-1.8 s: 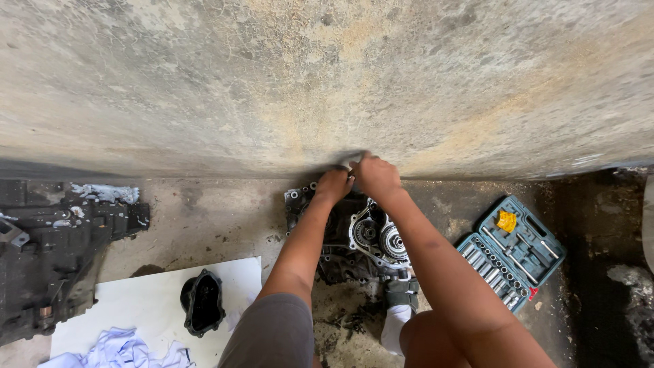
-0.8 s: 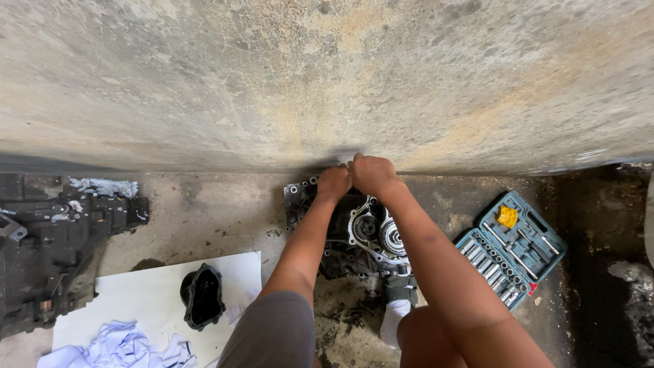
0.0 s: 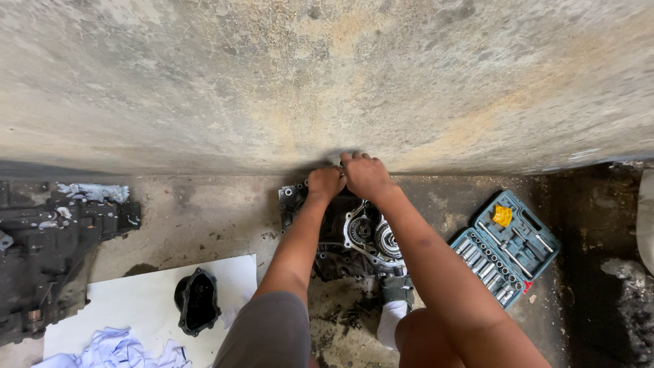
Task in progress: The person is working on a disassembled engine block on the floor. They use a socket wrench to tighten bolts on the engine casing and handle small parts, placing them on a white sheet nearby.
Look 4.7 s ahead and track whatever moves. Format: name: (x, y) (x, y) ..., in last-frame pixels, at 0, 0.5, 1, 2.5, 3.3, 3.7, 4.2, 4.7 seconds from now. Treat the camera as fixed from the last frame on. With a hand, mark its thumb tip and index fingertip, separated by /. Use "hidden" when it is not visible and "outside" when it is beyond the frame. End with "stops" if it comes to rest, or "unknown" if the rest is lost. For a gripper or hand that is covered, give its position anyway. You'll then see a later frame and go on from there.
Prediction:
right hand: (342, 170)/(350, 161) (346, 161)/(355, 171) (346, 165)/(361, 169) (346, 157)/(359, 171) (348, 153)/(361, 168) (349, 172)/(355, 164) (352, 152)/(365, 167) (350, 172)/(360, 159)

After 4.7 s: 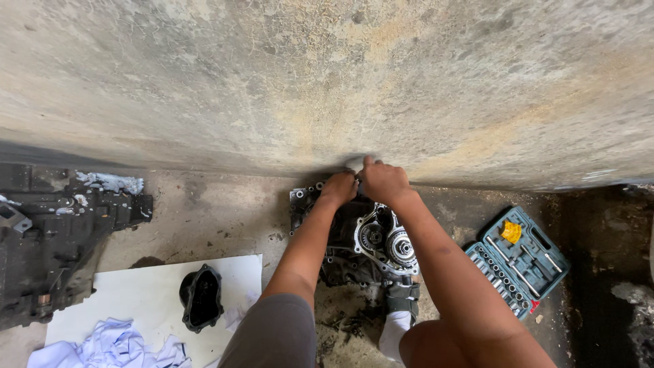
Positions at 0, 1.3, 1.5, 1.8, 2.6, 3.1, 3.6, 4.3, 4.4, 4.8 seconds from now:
right hand: (362, 179)/(372, 166) (361, 182)/(365, 172) (359, 165)/(371, 176) (356, 172)/(365, 178) (361, 165)/(372, 178) (357, 177)/(370, 174) (361, 176)/(366, 174) (363, 163)/(375, 177) (364, 163)/(375, 179) (363, 182)/(368, 173)

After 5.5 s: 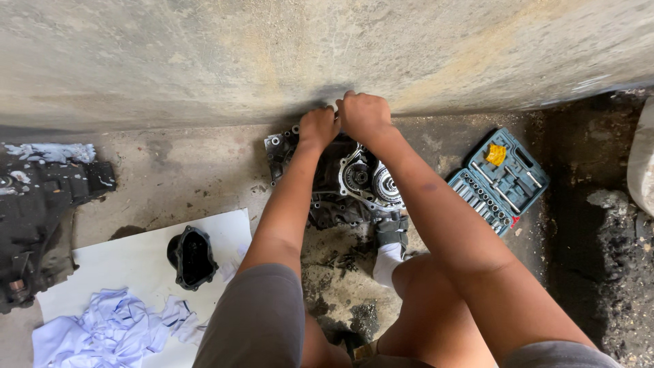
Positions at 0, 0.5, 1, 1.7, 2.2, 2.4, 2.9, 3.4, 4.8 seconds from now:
right hand: (341, 111)/(347, 109) (338, 98)/(354, 112) (337, 114)/(339, 97) (338, 116)/(341, 100) (333, 105)/(344, 109) (342, 115)/(344, 105) (332, 114)/(347, 100) (345, 119)/(337, 105) (337, 115)/(335, 99)

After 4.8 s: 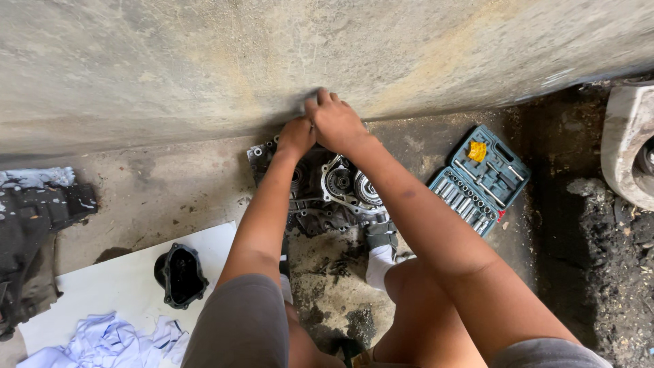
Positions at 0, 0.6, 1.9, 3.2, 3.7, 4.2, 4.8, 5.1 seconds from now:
long steel socket wrench: (312, 125) (314, 125) (385, 136) (431, 221) (428, 221) (433, 217) (475, 210) (499, 207)
small dark bolt: hidden hidden (290, 133) (343, 269) (345, 268) hidden hidden hidden
left hand: (316, 125)/(313, 125) (308, 136)/(307, 119) (291, 139)/(288, 131) (349, 267)/(343, 261) (352, 265)/(347, 261) (354, 285)/(341, 280) (324, 322)/(305, 311) (342, 310)/(341, 299)
right hand: (317, 123)/(314, 107) (332, 118)/(321, 116) (412, 119)/(422, 121) (445, 207)/(449, 200) (439, 205)/(443, 200) (454, 194)/(458, 188) (545, 155)/(540, 174) (582, 147)/(569, 166)

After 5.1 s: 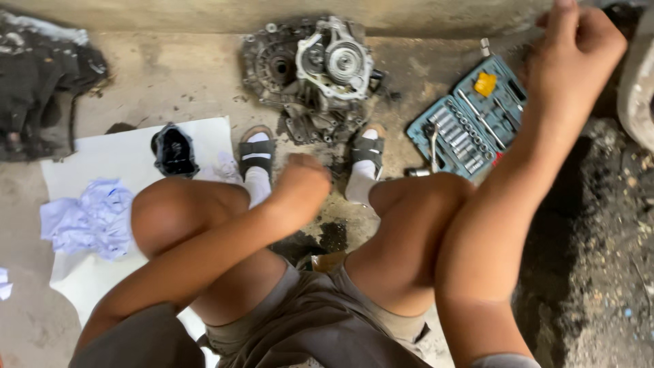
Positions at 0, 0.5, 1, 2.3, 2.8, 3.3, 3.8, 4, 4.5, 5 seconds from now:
long steel socket wrench: (451, 53) (494, 41) outside outside (337, 2) (340, 9) (342, 8) (340, 13) (344, 4) (340, 3)
left hand: (304, 191)/(305, 183) (356, 236)/(355, 204) (312, 214)/(308, 176) (358, 135)/(359, 121) (341, 132)/(342, 119) (336, 134)/(336, 114) (336, 135)/(338, 118) (337, 135)/(340, 118) (337, 132)/(340, 110) (337, 132)/(337, 117)
right hand: outside/(546, 27) (540, 25)/(524, 47) outside outside outside outside/(358, 3) outside/(361, 19) outside/(364, 11) outside/(372, 17) outside/(367, 2)

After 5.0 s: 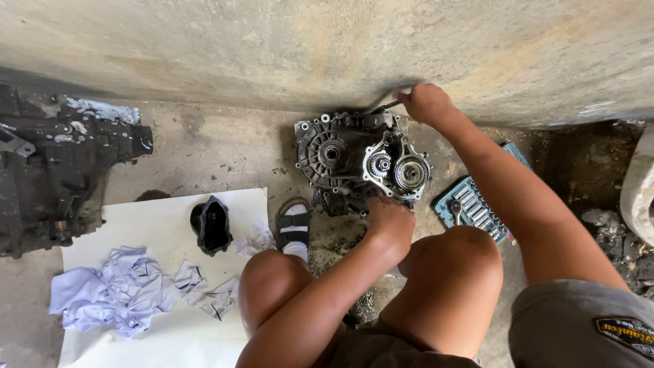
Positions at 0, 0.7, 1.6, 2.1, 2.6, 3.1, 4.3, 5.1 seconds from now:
left hand: (395, 230)/(392, 212) (375, 235)/(376, 216) (369, 235)/(371, 215) (382, 233)/(380, 218) (385, 247)/(384, 225) (383, 258)/(382, 234) stops
right hand: (398, 96)/(413, 105) (386, 94)/(398, 100) (383, 87)/(386, 96) (391, 85)/(404, 98) (393, 95)/(401, 86) (392, 87)/(395, 94) (386, 78)/(399, 91) (387, 77)/(398, 91)

